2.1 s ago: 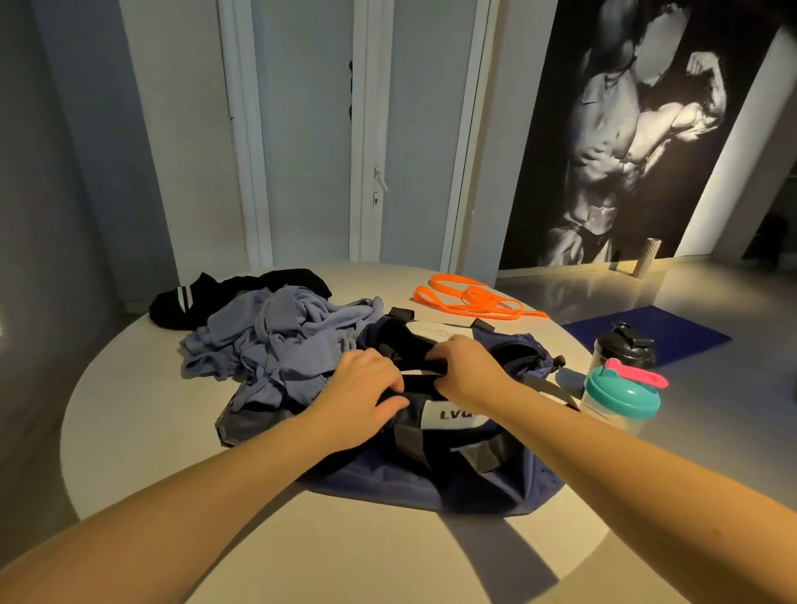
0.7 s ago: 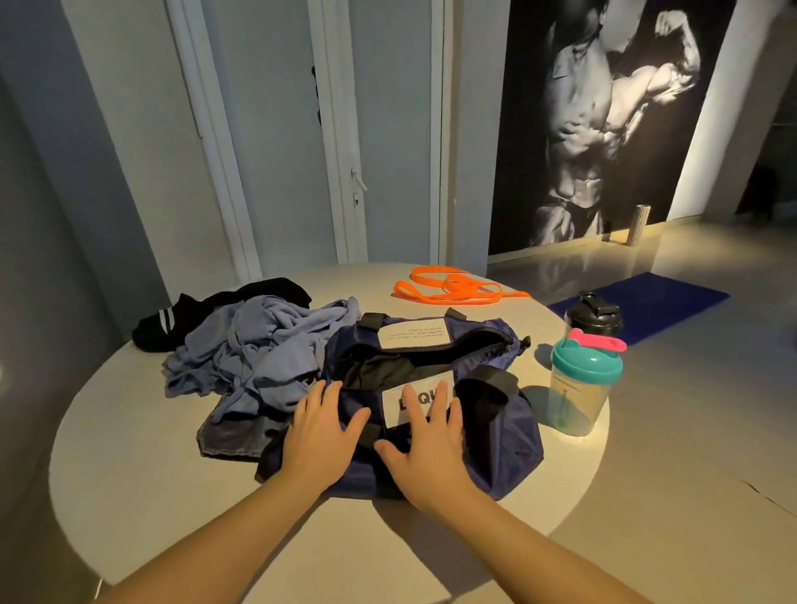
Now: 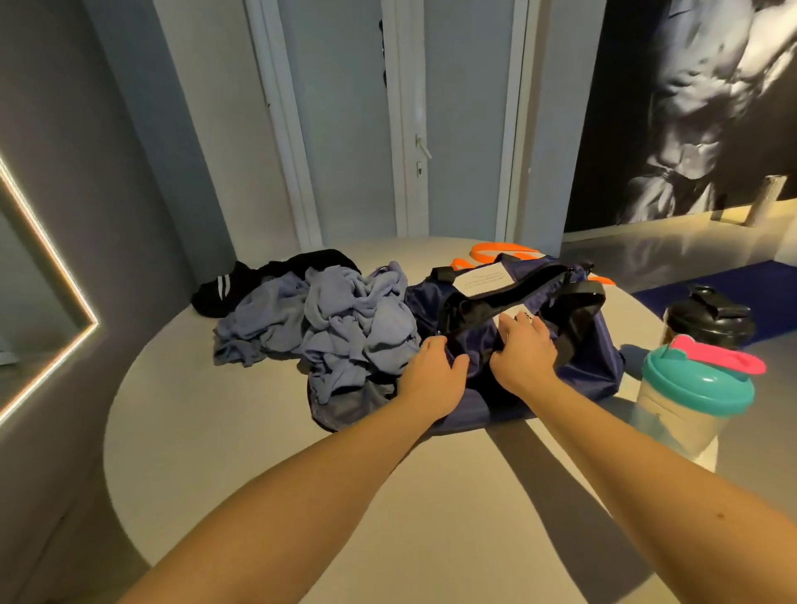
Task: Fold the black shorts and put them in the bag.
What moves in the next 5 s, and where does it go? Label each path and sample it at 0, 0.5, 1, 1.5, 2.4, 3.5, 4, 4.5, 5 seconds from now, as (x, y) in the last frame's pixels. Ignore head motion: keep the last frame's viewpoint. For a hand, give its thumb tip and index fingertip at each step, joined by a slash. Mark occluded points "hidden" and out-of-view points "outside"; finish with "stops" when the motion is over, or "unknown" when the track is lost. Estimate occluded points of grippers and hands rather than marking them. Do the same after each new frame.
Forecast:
black shorts with white stripes: (234, 286) (234, 286) (234, 286) (242, 292) (221, 286) (238, 374) (255, 374) (235, 404) (209, 402)
black jacket: (318, 263) (318, 263) (318, 263) (315, 269) (261, 254) (322, 466) (312, 262) (207, 328) (207, 328)
blue-grey garment: (330, 326) (295, 326) (227, 318) (189, 341) stops
left hand: (462, 351)/(444, 340) (272, 307)/(274, 310) (229, 300)/(235, 300) (243, 309)/(245, 305) (169, 142)/(167, 146) (245, 418)/(229, 363) (211, 370)/(206, 339) (199, 405)/(187, 365) (102, 265)/(132, 179)
right hand: (494, 354)/(500, 334) (329, 283)/(323, 265) (256, 309)/(280, 311) (286, 279)/(285, 277) (212, 38)/(192, 33) (360, 398)/(358, 393) (358, 231)/(354, 230) (266, 361)/(269, 349) (171, 251)/(164, 238)

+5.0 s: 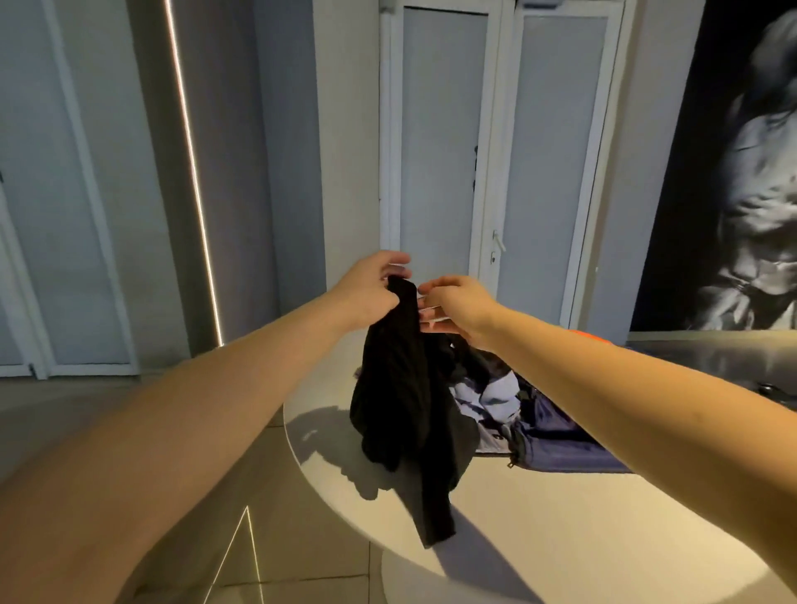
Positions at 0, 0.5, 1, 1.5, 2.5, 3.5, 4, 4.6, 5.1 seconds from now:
black shorts with white stripes: (405, 399) (409, 341) (395, 377) (359, 368) (415, 377) (401, 338) (394, 379) (409, 340) (377, 366)
left hand: (388, 306)/(405, 264) (390, 178)/(385, 176) (386, 203)/(379, 205) (344, 190)/(346, 182) (337, 265)/(337, 261) (329, 193)/(314, 202) (278, 179)/(280, 193) (309, 146)/(298, 170) (290, 99)/(283, 132)
right hand: (425, 303)/(418, 296) (476, 294)/(469, 284) (423, 294)/(449, 286) (375, 322)/(394, 347) (469, 173)/(469, 187) (488, 177)/(473, 179) (548, 200)/(543, 214) (525, 168)/(516, 176) (488, 256)/(477, 224)

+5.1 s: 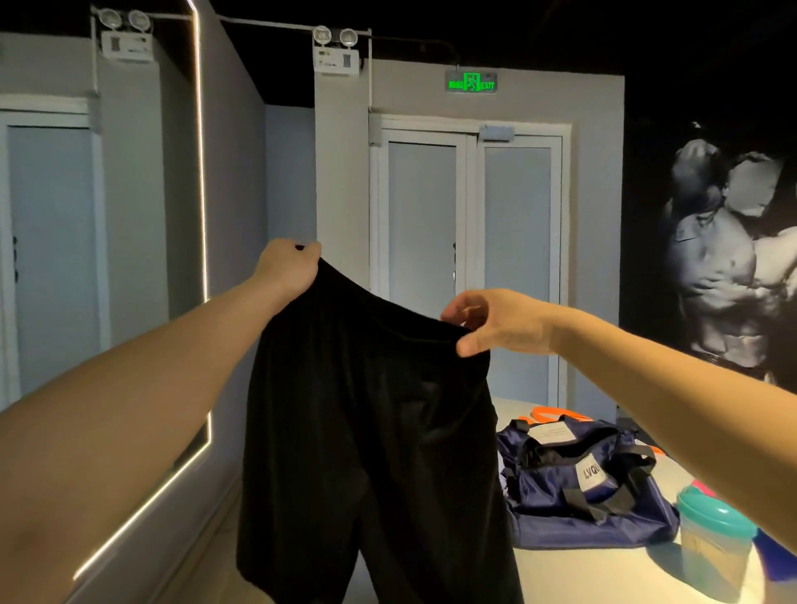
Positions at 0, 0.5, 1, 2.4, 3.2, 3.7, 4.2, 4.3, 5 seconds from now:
black shorts with white stripes: (374, 442) (375, 450) (425, 441) (468, 527) (454, 517) (452, 510) (429, 494) (427, 496) (415, 492)
left hand: (313, 245)/(308, 267) (351, 304)/(331, 289) (355, 289)/(338, 276) (424, 438)/(425, 419) outside (558, 556)/(552, 551) (474, 488)/(479, 500) (462, 484)/(468, 494) (386, 478)/(400, 476)
right hand: (455, 351)/(446, 327) (493, 313)/(487, 316) (519, 280)/(517, 287) (500, 422)/(507, 422) outside (554, 531)/(556, 559) (499, 427)/(512, 432) (490, 425)/(510, 434) (480, 385)/(481, 392)

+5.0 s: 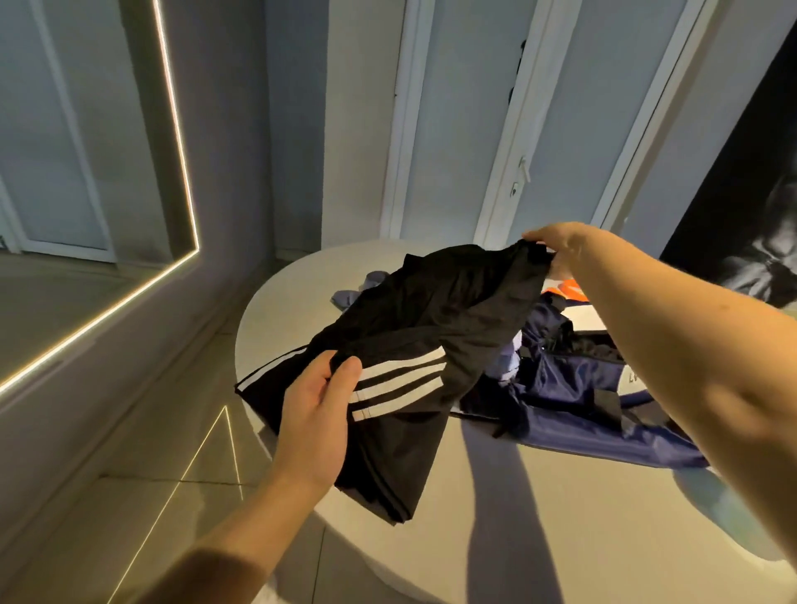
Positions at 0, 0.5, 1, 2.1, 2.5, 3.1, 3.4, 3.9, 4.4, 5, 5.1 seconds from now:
black shorts with white stripes: (398, 367) (357, 375) (338, 388) (308, 522) (340, 467) (351, 434) (348, 440) (339, 449) (337, 487) (358, 475) (378, 476)
left hand: (352, 356)/(375, 357) (252, 411)/(240, 379) (254, 394)/(262, 361) (169, 577)/(184, 566) (267, 387)/(274, 349) (339, 394)/(336, 358) (338, 434)/(330, 390) (374, 598)/(389, 495) (319, 573)/(357, 526) (278, 517)/(346, 492) (285, 489)/(350, 477)
right hand: (523, 240)/(522, 252) (394, 264)/(397, 251) (344, 382)/(344, 367) outside (433, 415)/(444, 396) (364, 412)/(375, 375) (360, 431)/(368, 399) (392, 539)/(394, 477) (439, 570)/(392, 493) (408, 578)/(405, 491) (420, 588)/(418, 497)

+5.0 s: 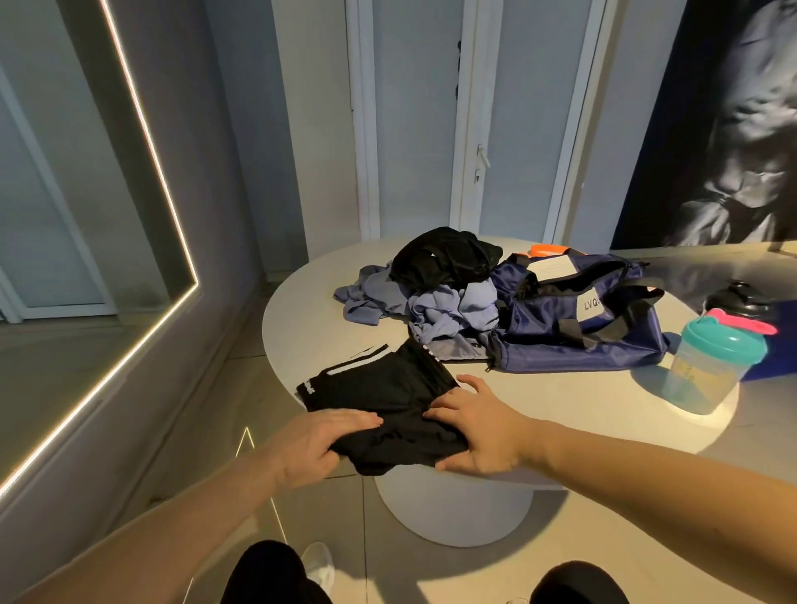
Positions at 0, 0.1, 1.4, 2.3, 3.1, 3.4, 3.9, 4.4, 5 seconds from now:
navy duffel bag: (573, 314) (573, 314) (573, 314) (573, 314) (573, 314) (541, 322) (546, 335) (478, 351) (487, 360)
black shorts with white stripes: (386, 405) (401, 403) (430, 394) (454, 463) (574, 403) (590, 305) (528, 336) (508, 337) (539, 246)
left hand: (334, 445)/(380, 418) (333, 427)/(381, 408) (383, 382)/(378, 366) (416, 447)/(423, 462) (517, 339)/(517, 349) (534, 314)/(515, 318) (472, 344)/(461, 337) (434, 322)/(428, 304) (532, 331)/(517, 345)
right hand: (436, 463)/(424, 414) (446, 468)/(435, 416) (461, 337)/(500, 346) (448, 458)/(447, 426) (554, 367)/(554, 363) (591, 292)/(589, 281) (527, 320)/(526, 310) (513, 312)/(512, 301) (552, 224)/(556, 213)

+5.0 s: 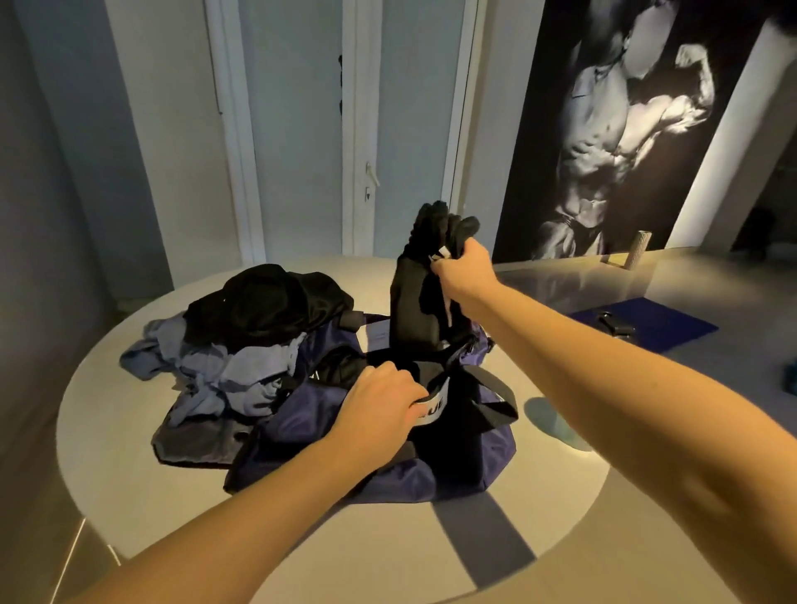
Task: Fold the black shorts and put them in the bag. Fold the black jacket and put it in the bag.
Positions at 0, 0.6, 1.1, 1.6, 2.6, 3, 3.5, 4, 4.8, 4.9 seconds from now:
navy duffel bag: (380, 417) (386, 427) (389, 432) (397, 406) (393, 411) (417, 400) (451, 343) stops
black shorts with white stripes: (427, 293) (420, 340) (424, 343) (393, 339) (438, 305) stops
black jacket: (268, 306) (268, 306) (268, 306) (268, 306) (268, 306) (268, 306) (268, 306) (307, 292) (195, 195) (168, 226)
left hand: (425, 394)/(410, 411) (377, 357)/(380, 333) (387, 342)/(393, 315) (387, 257)/(380, 263) (313, 384)/(284, 351) (334, 426)/(325, 414) (411, 391)/(399, 371) (294, 332)/(280, 312) outside outside/(193, 9)
right hand: (439, 264)/(443, 251) (451, 338)/(442, 328) (448, 342)/(437, 334) (431, 331)/(426, 328) (412, 441)/(422, 387) (354, 444)/(395, 385) (428, 368)/(449, 341) (337, 326)/(338, 300) (361, 41)/(342, 86) (351, 21)/(335, 67)

